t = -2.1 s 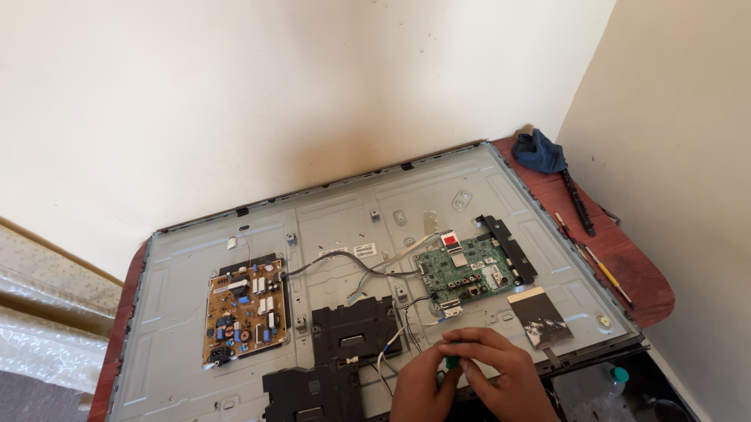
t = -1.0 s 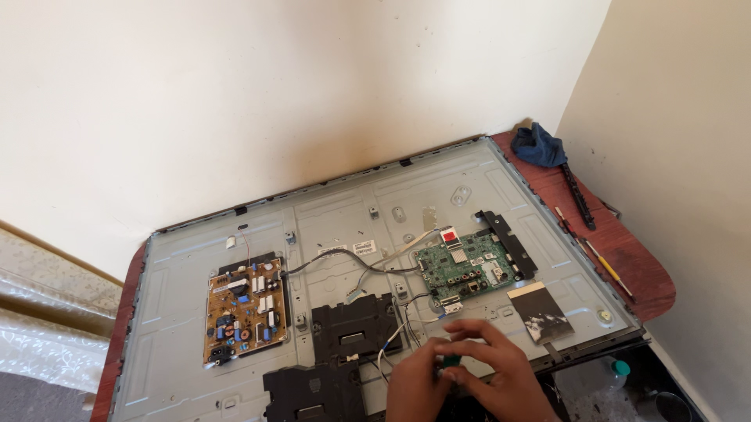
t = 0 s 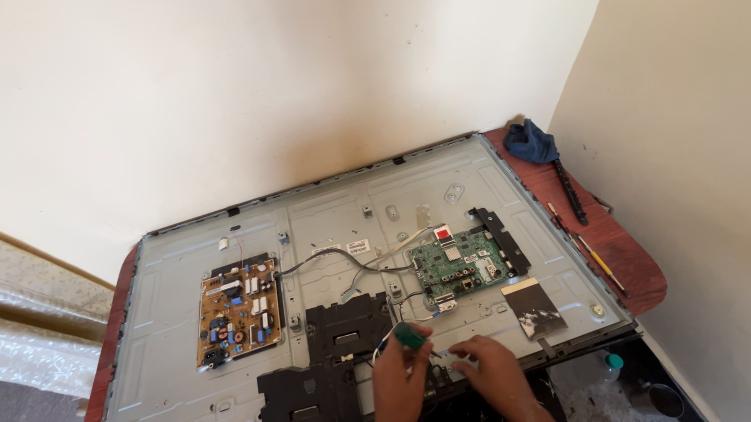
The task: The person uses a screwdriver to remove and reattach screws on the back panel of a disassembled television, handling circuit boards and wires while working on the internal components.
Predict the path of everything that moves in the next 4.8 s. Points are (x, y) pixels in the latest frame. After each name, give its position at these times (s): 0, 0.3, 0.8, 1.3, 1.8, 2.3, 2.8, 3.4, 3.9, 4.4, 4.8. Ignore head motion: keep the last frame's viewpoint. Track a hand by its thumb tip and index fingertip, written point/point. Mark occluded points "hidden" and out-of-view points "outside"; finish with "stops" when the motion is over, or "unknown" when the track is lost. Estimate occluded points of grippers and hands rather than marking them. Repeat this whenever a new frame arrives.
green-handled screwdriver: (414, 343) (392, 354) (377, 360) (358, 346) (345, 356) (339, 371) (381, 380) (367, 377) (370, 381) (365, 384) (347, 385)
small black circuit module with ribbon cable: (437, 377) (437, 377) (437, 377) (437, 377) (417, 386) (416, 365) (423, 381) (524, 383) (502, 338) (466, 331) (483, 385)
left hand: (426, 342)/(422, 334) (403, 353)/(400, 346) (387, 356)/(379, 347) (363, 339)/(359, 330) (354, 357)/(357, 355) (353, 367)/(352, 366) (399, 392)/(386, 368) (389, 383)/(380, 373) (387, 390)/(376, 369) (376, 389)/(370, 384) (371, 369)/(352, 364)
right hand: (453, 363)/(450, 347) (451, 369)/(451, 364) (609, 256)/(615, 253) (610, 263)/(616, 258) (441, 417)/(418, 370) (437, 378)/(416, 350) (437, 390)/(426, 368) (542, 399)/(521, 366) (529, 329)/(511, 322) (491, 337)/(463, 326) (493, 392)/(467, 356)

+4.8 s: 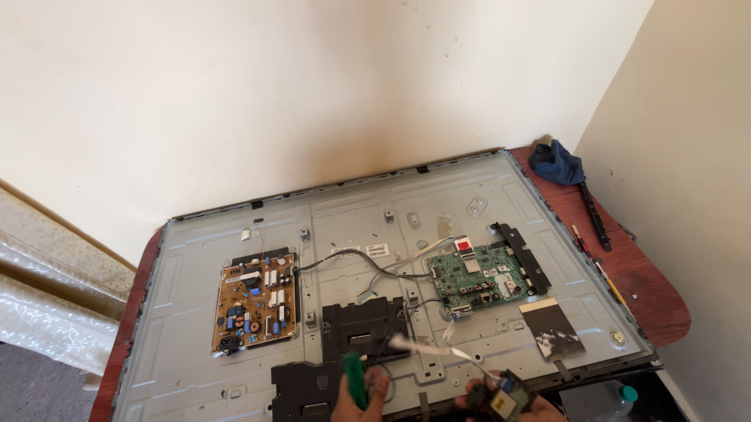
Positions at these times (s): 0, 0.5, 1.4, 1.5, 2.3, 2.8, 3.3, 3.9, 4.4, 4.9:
green-handled screwdriver: (357, 384) (341, 374) (449, 391) (452, 391) (449, 391) (498, 339) (470, 285) (468, 280) stops
small black circuit module with ribbon cable: (499, 399) (572, 373) (571, 347) (571, 343) (566, 407) hidden hidden hidden hidden hidden
left hand: (382, 371)/(363, 365) (358, 369)/(351, 364) (449, 391)/(451, 374) (458, 398)/(453, 375) (459, 397)/(456, 379) (471, 364)/(453, 342) (448, 328)/(435, 307) stops
right hand: (506, 406)/(481, 369) (571, 375)/(556, 350) (561, 331)/(558, 326) (557, 323)/(555, 320) (568, 410)/(574, 392) (494, 333)/(496, 321) (459, 279)/(467, 273) (459, 276)/(466, 268) (457, 277)/(465, 268) (451, 275)/(460, 266)

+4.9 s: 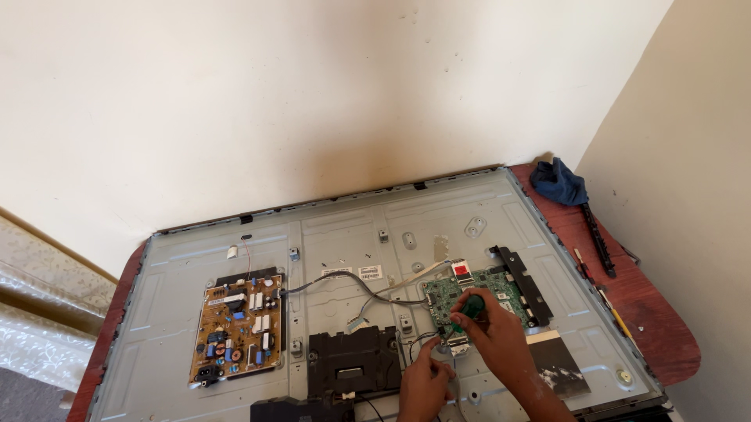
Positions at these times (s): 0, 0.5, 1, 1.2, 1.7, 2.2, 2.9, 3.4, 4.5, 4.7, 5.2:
left hand: (444, 367)/(436, 340) (444, 366)/(434, 341) (444, 363)/(436, 339) (439, 342)/(434, 326) (467, 318)/(469, 290) (479, 322)/(479, 303) (469, 325)/(462, 302) (466, 320)/(456, 298) (470, 313)/(463, 292) (469, 309)/(463, 289) (465, 319)/(468, 288)
right hand: (452, 315)/(462, 303) (453, 315)/(462, 303) (444, 323)/(452, 308) (447, 327)/(450, 307) (460, 324)/(454, 301) (462, 323)/(463, 307) (455, 333)/(454, 304) (453, 324)/(457, 296) (456, 322)/(462, 295) (455, 319)/(460, 300) (457, 329)/(464, 303)

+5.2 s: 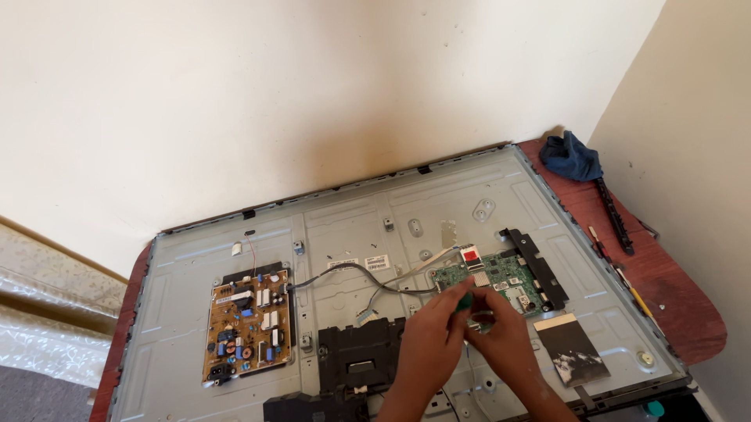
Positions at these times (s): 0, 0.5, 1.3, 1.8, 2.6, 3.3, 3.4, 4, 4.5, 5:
green-handled screwdriver: (464, 304) (461, 309) (466, 314) (474, 315) (451, 316) (451, 307) (446, 308) (427, 304) (381, 316) (418, 314)
left hand: (468, 313)/(469, 280) (477, 313)/(457, 291) (479, 321)/(463, 296) (477, 324)/(478, 297) (469, 319)/(449, 296) (458, 319)/(452, 287) (451, 316)/(445, 289) (423, 307)/(409, 285) (366, 313)/(349, 296) (404, 314)/(389, 293)
right hand: (463, 320)/(468, 293) (457, 324)/(458, 301) (460, 329)/(454, 311) (465, 331)/(458, 307) (456, 335)/(449, 303) (460, 324)/(455, 303) (468, 328)/(457, 298) (455, 326)/(455, 318) (672, 303)/(680, 288) (671, 303)/(675, 287)

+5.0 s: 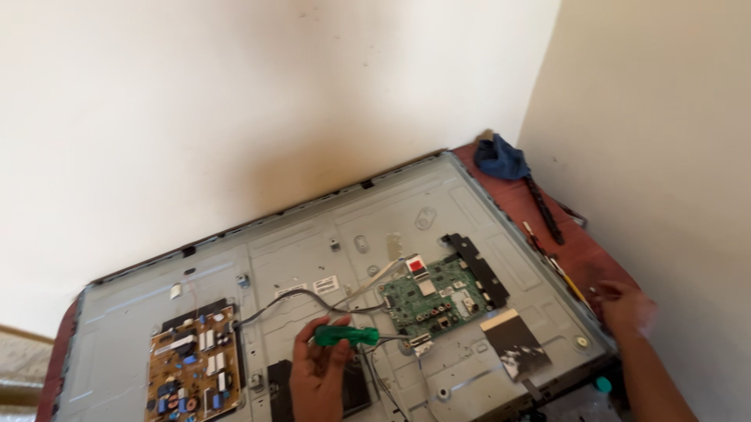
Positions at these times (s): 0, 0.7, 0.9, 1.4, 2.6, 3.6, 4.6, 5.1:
green-handled screwdriver: (358, 336) (514, 262) (532, 269) (516, 274) (498, 284) (512, 279) (517, 282) (509, 287)
left hand: (343, 339)/(328, 318) (390, 295)/(393, 283) (366, 300)/(370, 288) (458, 406)/(446, 379) (508, 294)/(519, 268) (524, 283)/(524, 270) (522, 288)/(528, 264) (525, 294)/(514, 272)
right hand: (597, 292)/(599, 277) (495, 267)/(488, 263) (515, 275)/(508, 272) (500, 280)/(495, 279) (501, 305)/(496, 288) (504, 299)/(506, 279) (508, 302)/(508, 276) (504, 304)/(506, 283)

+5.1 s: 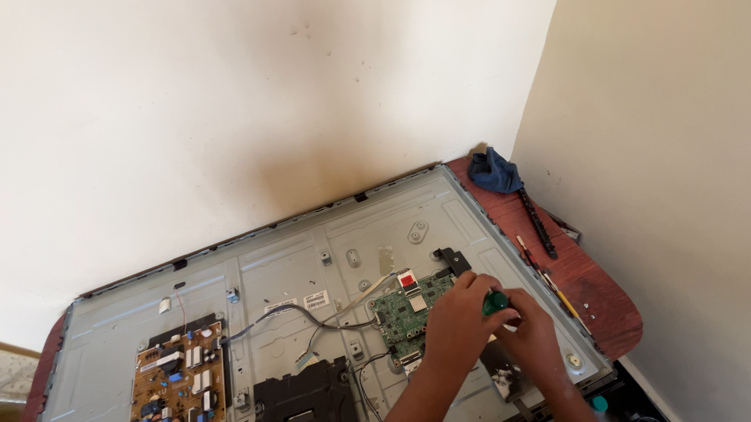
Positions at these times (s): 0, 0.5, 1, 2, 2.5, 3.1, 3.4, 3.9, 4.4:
green-handled screwdriver: (495, 302) (492, 300) (491, 304) (481, 307) (463, 306) (339, 380) (338, 373) (332, 377) (322, 408)
small silver screw: hidden hidden hidden hidden (481, 320) hidden hidden hidden (593, 347)
left hand: (509, 311)/(499, 288) (504, 310)/(501, 284) (499, 316)/(503, 291) (496, 319)/(483, 294) (472, 312)/(462, 290) (331, 383)/(318, 364) (329, 377)/(317, 363) (323, 381)/(311, 367) (312, 410)/(300, 389)
right hand: (492, 319)/(494, 297) (496, 317)/(495, 297) (493, 322)/(488, 296) (488, 321)/(482, 304) (482, 326)/(479, 311) (541, 310)/(546, 301) (604, 325)/(614, 318) (593, 316)/(599, 304) (441, 356)/(404, 333)

